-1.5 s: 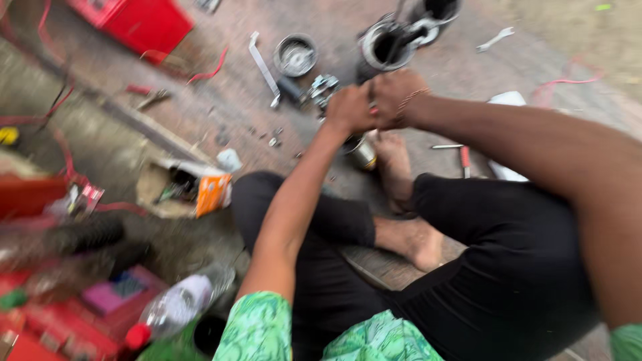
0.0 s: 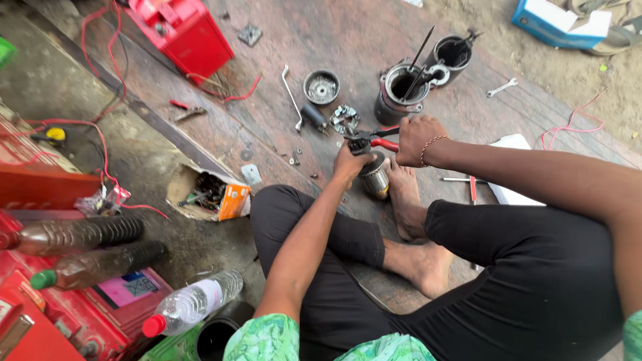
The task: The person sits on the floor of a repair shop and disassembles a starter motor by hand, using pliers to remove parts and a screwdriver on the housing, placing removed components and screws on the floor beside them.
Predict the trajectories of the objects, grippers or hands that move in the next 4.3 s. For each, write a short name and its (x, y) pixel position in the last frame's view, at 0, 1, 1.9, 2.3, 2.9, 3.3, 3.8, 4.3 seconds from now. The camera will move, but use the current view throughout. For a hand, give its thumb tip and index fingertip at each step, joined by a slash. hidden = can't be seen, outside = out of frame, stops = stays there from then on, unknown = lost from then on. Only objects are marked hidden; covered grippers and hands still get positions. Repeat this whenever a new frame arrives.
red-handled pliers: (379, 138) (431, 157) (433, 160) (431, 164) (430, 160) (420, 148) (447, 141) (406, 157)
starter motor armature with pinion gear: (371, 168) (376, 164) (376, 153) (371, 149) (380, 153) (380, 154) (378, 151) (373, 150)
left hand: (380, 155)/(363, 139) (386, 155)/(370, 136) (384, 149)/(373, 130) (364, 145)/(367, 128) (377, 152)/(379, 136) (380, 150)/(381, 136) (377, 144)/(380, 130) (373, 133)/(375, 120)
right hand: (403, 153)/(412, 128) (432, 180)/(433, 158) (438, 179)/(444, 155) (438, 181)/(441, 159) (435, 179)/(446, 168) (422, 154)/(422, 162) (449, 165)/(441, 167) (421, 170)/(416, 176)

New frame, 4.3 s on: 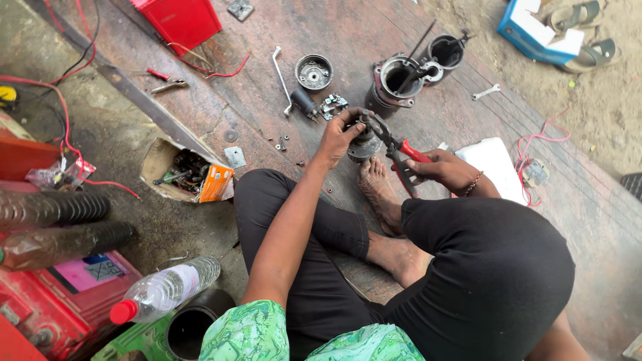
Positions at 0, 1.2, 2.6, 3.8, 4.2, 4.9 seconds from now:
red-handled pliers: (396, 150) (419, 132) (400, 136) (400, 139) (383, 133) (380, 116)
starter motor armature with pinion gear: (363, 141) (371, 143) (363, 138) (350, 119) stops
left hand: (365, 123)/(368, 111) (379, 140)/(385, 125) (381, 162)/(389, 150) (359, 115)/(353, 101) (358, 116)/(352, 102) (361, 112)/(355, 96)
right hand: (411, 164)/(404, 170) (421, 147)/(409, 147) (392, 156)/(388, 158) (396, 160)/(394, 157) (389, 162)/(391, 150) (388, 140)/(391, 129)

